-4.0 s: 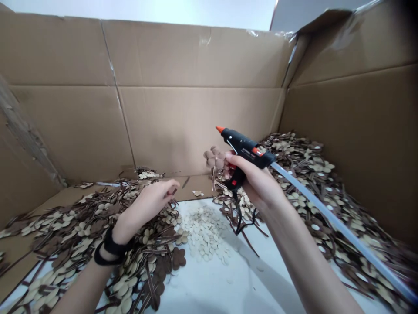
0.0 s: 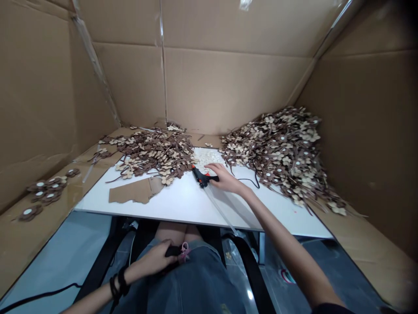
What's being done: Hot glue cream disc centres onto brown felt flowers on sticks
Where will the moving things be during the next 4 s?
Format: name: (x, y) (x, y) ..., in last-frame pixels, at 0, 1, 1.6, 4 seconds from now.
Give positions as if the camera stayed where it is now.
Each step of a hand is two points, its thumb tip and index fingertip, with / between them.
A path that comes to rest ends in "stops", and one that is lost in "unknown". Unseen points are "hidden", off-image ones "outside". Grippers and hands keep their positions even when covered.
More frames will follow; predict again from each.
pink and black cartoon pouch: (178, 252) (191, 214) (185, 211) hidden
left hand: (176, 261)/(176, 252) (187, 216)/(190, 209) (178, 213)/(177, 203) unknown
right hand: (212, 181)/(204, 170) (208, 208)/(184, 208) (197, 217)/(182, 213) unknown

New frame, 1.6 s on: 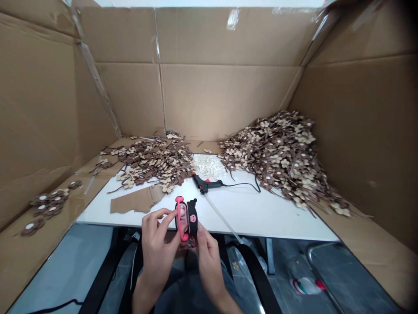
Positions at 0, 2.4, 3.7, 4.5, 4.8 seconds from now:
black hot glue gun: (202, 184) (202, 184) (250, 111) (223, 118) (225, 119)

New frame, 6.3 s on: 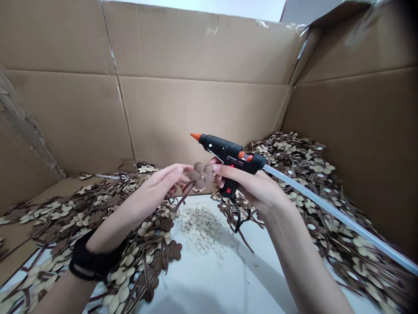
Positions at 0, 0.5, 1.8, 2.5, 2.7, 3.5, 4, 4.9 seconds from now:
black hot glue gun: (230, 154) (256, 141) (216, 162) (212, 166) (223, 158) (239, 167) (224, 176) (220, 162)
brown felt flower on stick: (202, 175) (224, 153) (195, 178) (188, 181) (194, 172) hidden hidden hidden
cream disc: hidden hidden (187, 180) (185, 180) (194, 172) hidden hidden hidden
left hand: (185, 169)/(195, 171) (187, 219)/(190, 219) (187, 176)/(181, 181) (186, 174)/(168, 157) (169, 172)/(171, 165) (171, 170)/(172, 182) (173, 174)/(183, 182) (173, 172)/(178, 184)
right hand: (212, 167)/(209, 167) (235, 146)/(235, 148) (203, 167)/(198, 169) (198, 170)/(196, 175) (203, 171)/(203, 174) (252, 152)/(230, 182) (236, 160)/(222, 193) (208, 167)/(204, 171)

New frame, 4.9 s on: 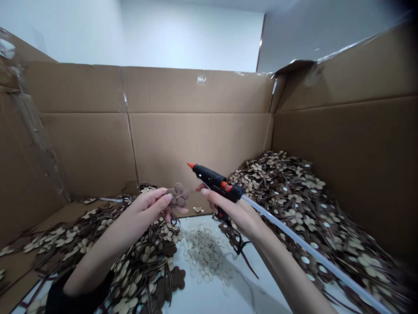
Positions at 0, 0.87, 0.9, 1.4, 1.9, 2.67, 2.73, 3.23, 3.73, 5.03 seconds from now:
black hot glue gun: (216, 183) (230, 173) (229, 173) (221, 179) (210, 186) (209, 185) (209, 185) (207, 190) (200, 226) (229, 196)
brown felt flower on stick: (178, 195) (204, 180) (204, 181) (201, 188) (195, 202) (194, 203) (193, 202) (191, 203) (196, 256) hidden
cream disc: hidden hidden hidden (186, 205) (190, 204) (191, 204) (191, 204) (187, 205) (196, 257) hidden
left hand: (176, 195)/(180, 205) (186, 239)/(190, 242) (186, 238)/(189, 242) (188, 202)/(187, 207) (190, 199)/(189, 203) (191, 200)/(183, 190) (191, 200)/(184, 190) (188, 201)/(180, 187) (170, 223)/(174, 223) (177, 197)/(178, 205)
right hand: (204, 189)/(202, 192) (214, 180)/(216, 184) (213, 180)/(216, 185) (210, 184)/(211, 190) (200, 196)/(199, 202) (198, 196)/(197, 205) (197, 197)/(196, 206) (195, 200)/(193, 206) (204, 227)/(204, 224) (231, 186)/(226, 208)

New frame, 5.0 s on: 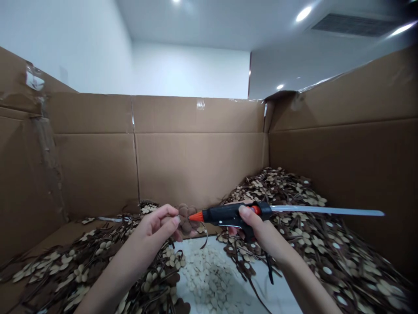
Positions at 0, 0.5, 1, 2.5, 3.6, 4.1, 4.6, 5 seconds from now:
black hot glue gun: (233, 215) (228, 206) (218, 208) (220, 203) (220, 207) (221, 205) (284, 184) (243, 187)
brown felt flower on stick: (187, 218) (184, 213) (200, 227) (199, 217) (196, 221) (197, 220) (270, 174) (225, 199)
cream disc: hidden hidden hidden (193, 214) (194, 220) (197, 219) (269, 172) (226, 198)
left hand: (185, 215)/(184, 223) (181, 213)/(182, 221) (194, 224)/(198, 230) (187, 220)/(191, 218) (194, 217)/(193, 223) (180, 219)/(189, 209) (177, 257)/(180, 255) (182, 258)/(183, 253)
right hand: (234, 204)/(230, 227) (217, 208)/(235, 221) (207, 219)/(210, 229) (205, 211)/(205, 222) (204, 216)/(200, 221) (207, 218)/(205, 226) (271, 171)/(266, 177) (231, 193)/(230, 193)

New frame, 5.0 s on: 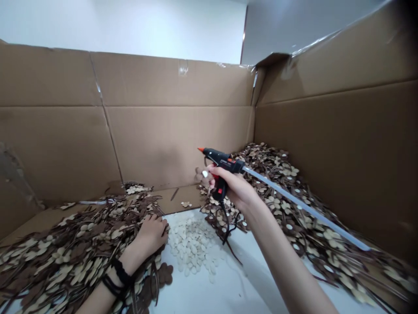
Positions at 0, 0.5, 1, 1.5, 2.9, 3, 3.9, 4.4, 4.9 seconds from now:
black hot glue gun: (222, 161) (194, 178) (258, 154) (207, 191) (194, 184) (193, 185) (217, 167) (198, 180) (196, 182)
brown felt flower on stick: (204, 175) (180, 204) (218, 113) hidden hidden hidden hidden hidden hidden
brown felt flower on stick: hidden hidden hidden (163, 201) (173, 203) (174, 202) (192, 170) (174, 192) (177, 199)
cream disc: hidden hidden hidden hidden hidden hidden hidden (159, 191) (169, 194)
left hand: (166, 232)/(167, 227) (171, 207)/(181, 198) (166, 235)/(168, 231) (160, 194)/(167, 204) (167, 198)/(170, 210) (167, 198)/(170, 210) (177, 237)/(177, 239) (152, 195)/(154, 194) (160, 207)/(168, 198)
right hand: (209, 169)/(210, 169) (183, 198)/(183, 197) (241, 147)/(239, 146) (210, 178)/(203, 203) (182, 201)/(186, 205) (182, 202)/(187, 205) (199, 175)/(201, 174) (181, 190)/(179, 190) (179, 192)/(177, 195)

